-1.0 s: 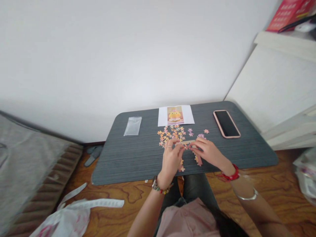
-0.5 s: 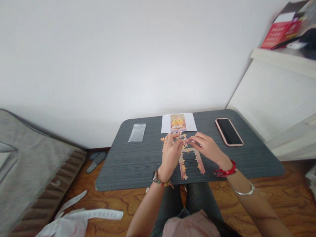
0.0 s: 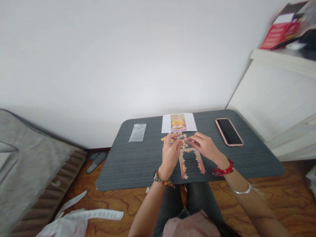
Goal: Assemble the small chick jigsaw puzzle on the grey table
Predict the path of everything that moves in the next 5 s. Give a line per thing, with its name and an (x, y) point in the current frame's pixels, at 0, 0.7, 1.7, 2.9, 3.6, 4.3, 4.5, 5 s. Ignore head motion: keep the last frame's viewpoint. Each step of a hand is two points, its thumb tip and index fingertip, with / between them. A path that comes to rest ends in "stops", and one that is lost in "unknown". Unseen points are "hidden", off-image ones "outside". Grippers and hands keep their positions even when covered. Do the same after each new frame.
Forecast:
pink jigsaw piece: (186, 142) (190, 157) (203, 172) stops
left hand: (181, 142)/(182, 142) (186, 158)/(187, 158) (202, 175)/(203, 173) (202, 173)/(204, 174) (181, 163)/(181, 154) (181, 163)/(180, 154) (180, 163)/(180, 154) (176, 162)/(176, 152)
right hand: (189, 143)/(187, 142) (195, 159)/(193, 157) (209, 177)/(205, 175) (209, 177)/(207, 177) (203, 166)/(196, 153) (202, 166)/(196, 153) (202, 166)/(196, 153) (209, 152)/(206, 146)

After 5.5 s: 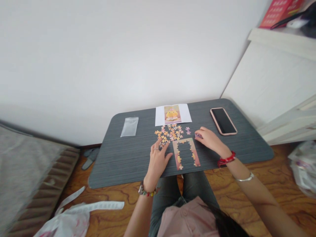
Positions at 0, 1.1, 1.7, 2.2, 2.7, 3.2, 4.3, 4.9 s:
pink jigsaw piece: (204, 129) (204, 129) (204, 129) (204, 129) (204, 129) (204, 130) (204, 131) (183, 126)
left hand: (169, 153)/(169, 144) (170, 153)/(169, 145) (173, 152)/(173, 145) (169, 154)/(169, 148) (169, 154)/(169, 148) (169, 154)/(169, 148) (168, 154)/(168, 148) (182, 129)/(183, 124)
right hand: (196, 137)/(195, 136) (192, 135)/(193, 135) (210, 139)/(209, 139) (206, 141)/(206, 142) (206, 133)/(204, 130) (204, 131)/(206, 132) (205, 132)/(206, 133) (185, 127)/(186, 126)

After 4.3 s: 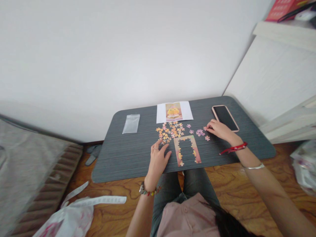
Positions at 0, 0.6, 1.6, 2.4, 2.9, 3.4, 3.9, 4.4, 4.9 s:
pink jigsaw piece: (205, 128) (184, 123) (183, 129) (200, 164) stops
left hand: (168, 151)/(168, 145) (183, 126)/(184, 122) (182, 129)/(182, 128) (198, 166)/(200, 164) (197, 166)/(200, 166) (185, 158)/(186, 153) (178, 153)/(177, 141) stops
right hand: (206, 130)/(207, 130) (186, 124)/(187, 123) (184, 129)/(185, 128) (201, 166)/(201, 165) (202, 167)/(198, 165) (204, 160)/(198, 156) (198, 150)/(193, 139) (198, 149)/(193, 138) (198, 148)/(192, 136)

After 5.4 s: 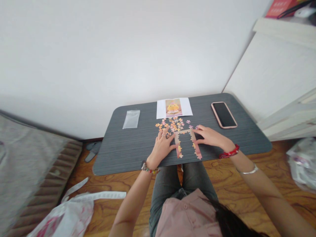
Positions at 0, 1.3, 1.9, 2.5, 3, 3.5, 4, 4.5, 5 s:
pink jigsaw piece: hidden (204, 133) (194, 138) (187, 142) (181, 133) (175, 123) (176, 133) (182, 158) (180, 160)
left hand: (176, 146)/(176, 135) (173, 146)/(172, 137) (177, 145)/(177, 139) (184, 144)/(186, 141) (179, 135)/(180, 133) (173, 124)/(173, 122) (174, 134)/(175, 132) (179, 160)/(182, 157) (178, 161)/(181, 158)
right hand: (195, 142)/(190, 132) (206, 134)/(205, 133) (196, 139)/(196, 138) (187, 144)/(188, 142) (184, 136)/(183, 134) (177, 125)/(177, 124) (178, 134)/(178, 133) (185, 160)/(185, 160) (183, 162)/(182, 161)

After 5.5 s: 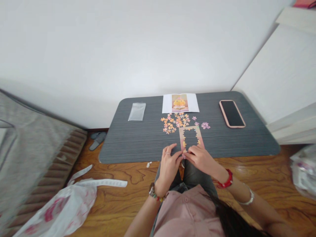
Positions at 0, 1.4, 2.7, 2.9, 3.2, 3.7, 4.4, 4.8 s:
left hand: (182, 156)/(183, 152) (182, 141)/(181, 132) (182, 140)/(180, 131) (181, 140)/(180, 130) (173, 125)/(172, 117) (166, 116)/(166, 112) (174, 116)/(174, 112) (173, 118)/(174, 113)
right hand: (186, 157)/(185, 156) (198, 137)/(197, 129) (197, 136)/(195, 128) (197, 135)/(195, 128) (195, 125)/(193, 118) (193, 117)/(193, 112) (192, 115)/(193, 110) (192, 114)/(193, 110)

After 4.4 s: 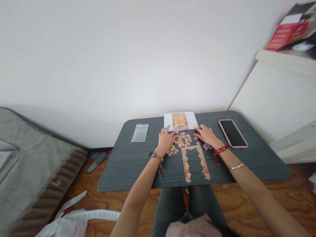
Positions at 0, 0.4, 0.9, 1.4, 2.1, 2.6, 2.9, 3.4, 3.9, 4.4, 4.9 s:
left hand: (176, 136)/(176, 132) (175, 138)/(176, 133) (165, 153)/(164, 141) (168, 149)/(165, 138) (167, 156)/(166, 145) (181, 175)/(184, 163) (185, 176)/(187, 164) (186, 175)/(187, 161) (184, 168)/(183, 155) (183, 164)/(183, 151) (183, 162)/(183, 150)
right hand: (194, 135)/(194, 130) (194, 134)/(194, 130) (190, 140)/(187, 133) (184, 139)/(182, 133) (199, 138)/(196, 132) (212, 153)/(211, 149) (211, 149)/(211, 151) (210, 148)/(209, 149) (206, 162)/(199, 150) (206, 160)/(198, 150) (205, 159)/(198, 150)

